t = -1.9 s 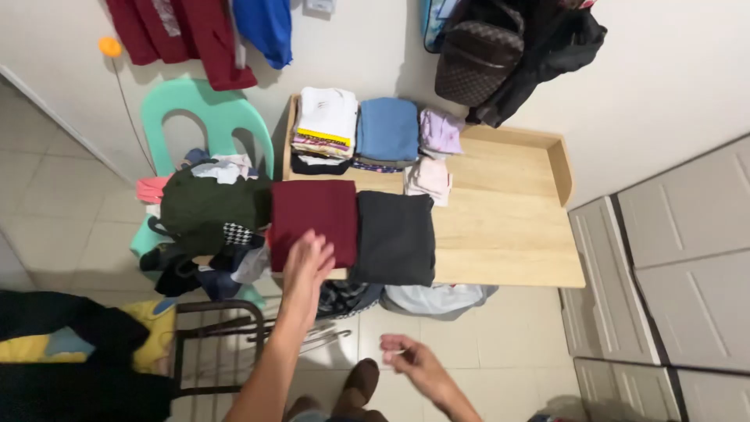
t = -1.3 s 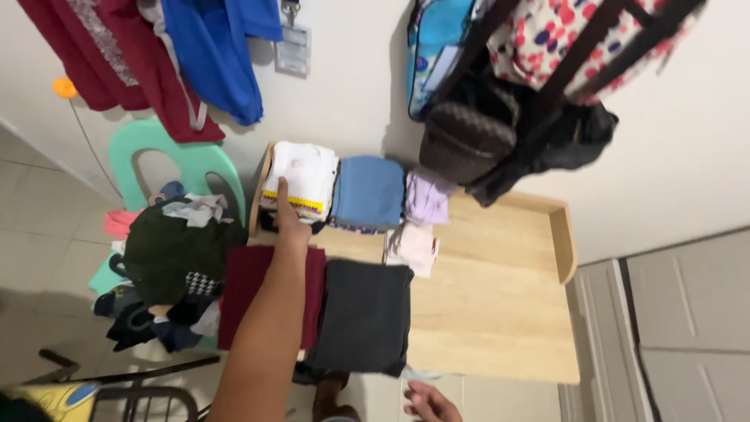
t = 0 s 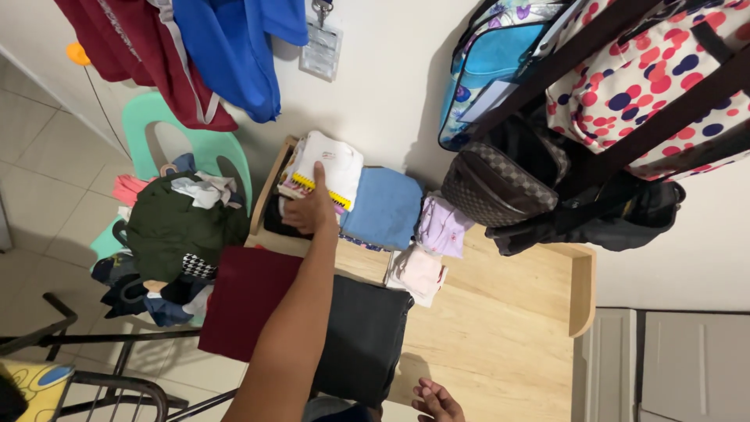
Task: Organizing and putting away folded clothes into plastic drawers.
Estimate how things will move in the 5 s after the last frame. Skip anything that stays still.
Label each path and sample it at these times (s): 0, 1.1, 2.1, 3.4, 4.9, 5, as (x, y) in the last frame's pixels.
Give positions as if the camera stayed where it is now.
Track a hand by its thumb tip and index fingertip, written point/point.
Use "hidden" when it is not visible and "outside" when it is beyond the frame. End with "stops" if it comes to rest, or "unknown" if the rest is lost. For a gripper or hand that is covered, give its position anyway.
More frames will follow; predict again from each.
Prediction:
stack of folded shirts, white and yellow on top: (326, 171) (318, 169) outside outside hidden outside
left hand: (320, 164)/(289, 203) (292, 180)/(283, 177) outside outside unknown
right hand: (426, 388)/(423, 382) (433, 378)/(427, 371) outside outside outside outside

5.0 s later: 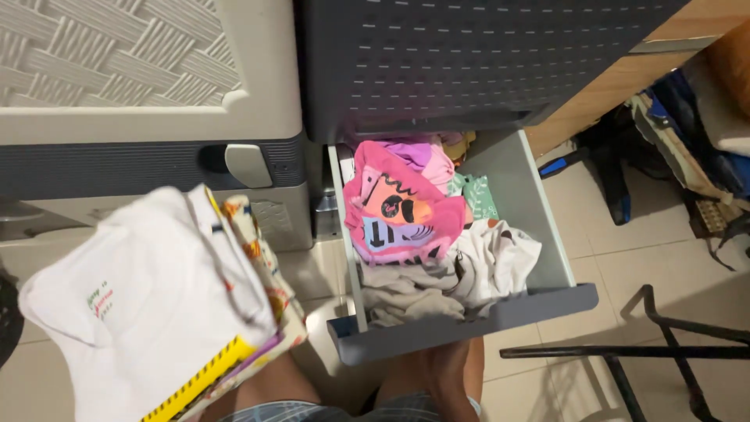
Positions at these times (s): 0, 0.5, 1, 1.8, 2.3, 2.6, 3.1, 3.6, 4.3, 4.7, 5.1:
stack of folded shirts, white and yellow on top: (162, 311) (229, 349) (235, 338) (243, 328) (271, 337) (273, 399) stops
gray plastic drawer: (457, 252) (457, 252) (457, 252) (457, 252) (457, 252) (457, 252) (457, 252) (457, 252) (457, 252) (476, 277) (492, 293)
pink DREAM shirt: (401, 205) (401, 205) (401, 205) (401, 205) (423, 207) (416, 212) (520, 236) (586, 303) (587, 300) (526, 286) (545, 309)
purple garment: (410, 154) (410, 154) (410, 154) (410, 154) (410, 154) (410, 154) (410, 154) (410, 154) (442, 187) (429, 188) (444, 191)
left hand: (198, 390)/(231, 371) (201, 330)/(237, 311) (200, 307)/(234, 291) (267, 337)/(268, 286) (279, 347)/(266, 289) (278, 344)/(282, 285) (446, 270)/(452, 237) (506, 298)/(495, 272) (433, 226)/(430, 202) (386, 205)/(393, 180) (413, 220)/(403, 175)
right hand: (459, 329)/(446, 327) outside (250, 405)/(223, 374) outside/(267, 387) (419, 258)/(424, 223) (446, 243)/(444, 235) (587, 230)/(549, 193) (617, 341)/(616, 310) (616, 307)/(613, 299) (518, 294)/(524, 285) (536, 310)/(546, 307)

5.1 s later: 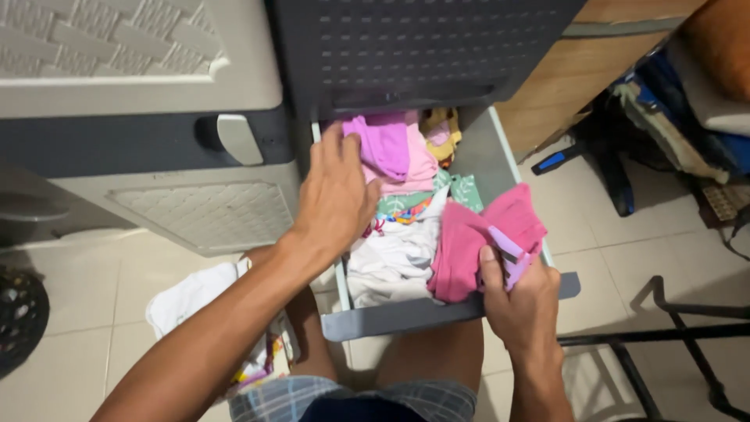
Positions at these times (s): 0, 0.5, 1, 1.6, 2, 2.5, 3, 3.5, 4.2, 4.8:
pink DREAM shirt: (486, 244) (490, 250) (481, 252) (483, 252) (491, 250) (509, 251) (382, 171) (396, 161) (365, 150) (357, 157)
purple garment: (382, 145) (396, 153) (402, 151) (400, 173) (407, 164) (415, 177) (366, 198) stops
left hand: (368, 183)/(352, 141) (392, 182)/(373, 155) (380, 174)/(377, 157) (369, 190)/(381, 154) (374, 174)/(388, 143) (417, 208)/(407, 145) (257, 120)/(318, 120) (381, 166)/(382, 155) (361, 158)/(354, 145) (345, 92)/(341, 95)
right hand: (483, 249)/(493, 247) (490, 258)/(498, 250) (482, 259)/(492, 264) (487, 259)/(494, 255) (499, 254)/(504, 248) (528, 239)/(519, 236) (417, 160)/(398, 157) (402, 174)/(384, 172) (372, 167)/(370, 136) (282, 414)/(261, 400)

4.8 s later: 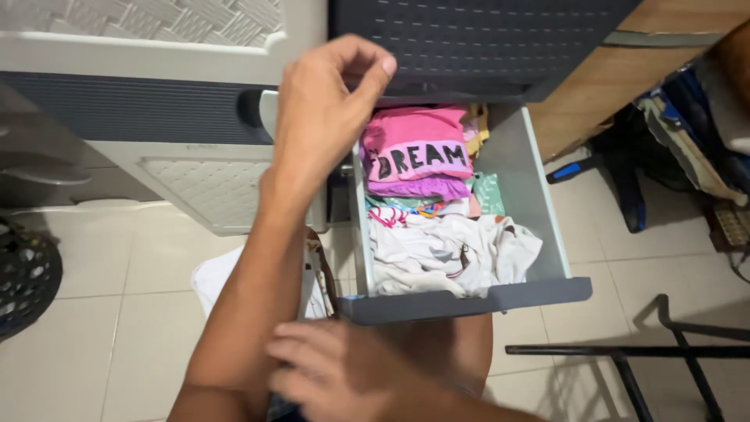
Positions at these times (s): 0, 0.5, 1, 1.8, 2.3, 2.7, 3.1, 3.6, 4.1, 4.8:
white shirt with heart print: (498, 250) (498, 250) (498, 250) (560, 263) (632, 279) (636, 308) (680, 302) outside (630, 367) (492, 339)
left hand: (387, 63)/(380, 66) (278, 230)/(267, 204) (245, 277)/(228, 249) (483, 257)/(463, 217) (485, 203)/(481, 190) (546, 173)/(527, 167) (628, 242)/(639, 169) (678, 408)/(695, 269) outside/(558, 407) (518, 370)/(512, 356)
right hand: (312, 393)/(291, 379) (291, 372)/(267, 348) (375, 331)/(378, 304) (575, 246)/(576, 222) (680, 223)/(679, 204) (644, 233)/(667, 200) (664, 237)/(655, 230) outside (676, 339)/(679, 332) (494, 386)/(526, 358)

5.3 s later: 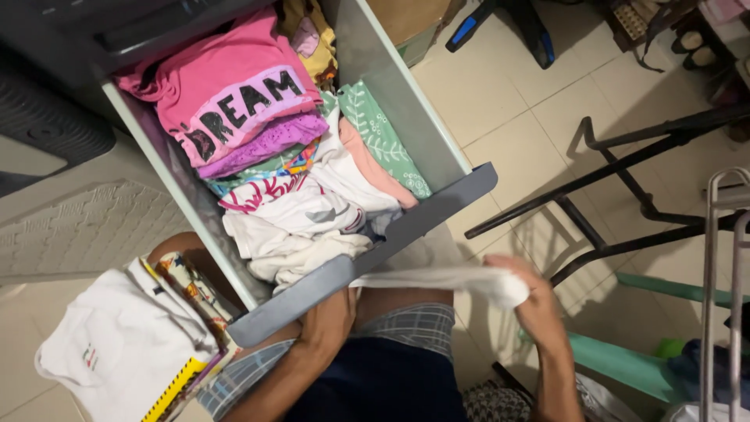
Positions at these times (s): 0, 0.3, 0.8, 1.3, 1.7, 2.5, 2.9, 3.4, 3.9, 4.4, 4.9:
white shirt with heart print: (428, 272) (425, 294) (428, 280) (418, 285) (418, 293) (405, 286) (405, 291) (416, 293) (407, 295) (412, 293) (444, 289)
left hand: (348, 283)/(347, 279) (331, 336)/(346, 320) (318, 301)/(318, 295) (315, 304)/(313, 305) (329, 306)/(324, 302) (341, 298)/(339, 289) (331, 296)/(328, 286) (318, 302)/(315, 289) (342, 285)/(339, 274) (333, 283)/(333, 271) (396, 297)/(374, 278)
right hand: (495, 291)/(485, 272) (516, 333)/(498, 318) (527, 263)/(514, 264) (509, 267)/(507, 273) (511, 276)/(505, 278) (468, 244)/(466, 230) (493, 272)/(490, 264) (508, 259)/(485, 254) (489, 280)/(483, 279) (489, 285)/(475, 281) (492, 268)/(491, 259)

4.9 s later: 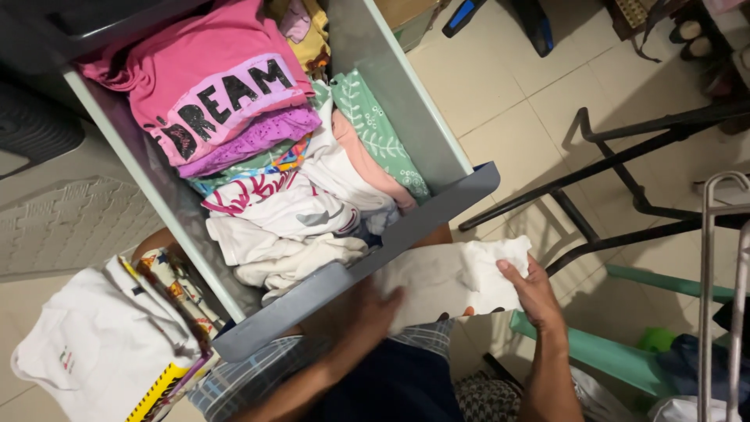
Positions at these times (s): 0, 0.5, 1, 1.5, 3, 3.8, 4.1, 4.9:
white shirt with heart print: (448, 281) (414, 284) (407, 278) (365, 319) outside hidden hidden hidden
white shirt with pink lettering: (281, 211) (281, 211) (281, 211) (281, 211) (281, 211) (132, 160) (183, 126) (163, 121)
left hand: (398, 288)/(376, 268) (389, 258)/(409, 265) (396, 287)/(379, 268) (352, 325)/(334, 294) outside outside outside outside
right hand: (500, 263)/(498, 253) (483, 255)/(461, 260) (417, 249)/(440, 248) (401, 298)/(393, 267) (41, 420)/(52, 369) (39, 161)/(60, 119) (88, 79)/(111, 54) outside/(43, 69)

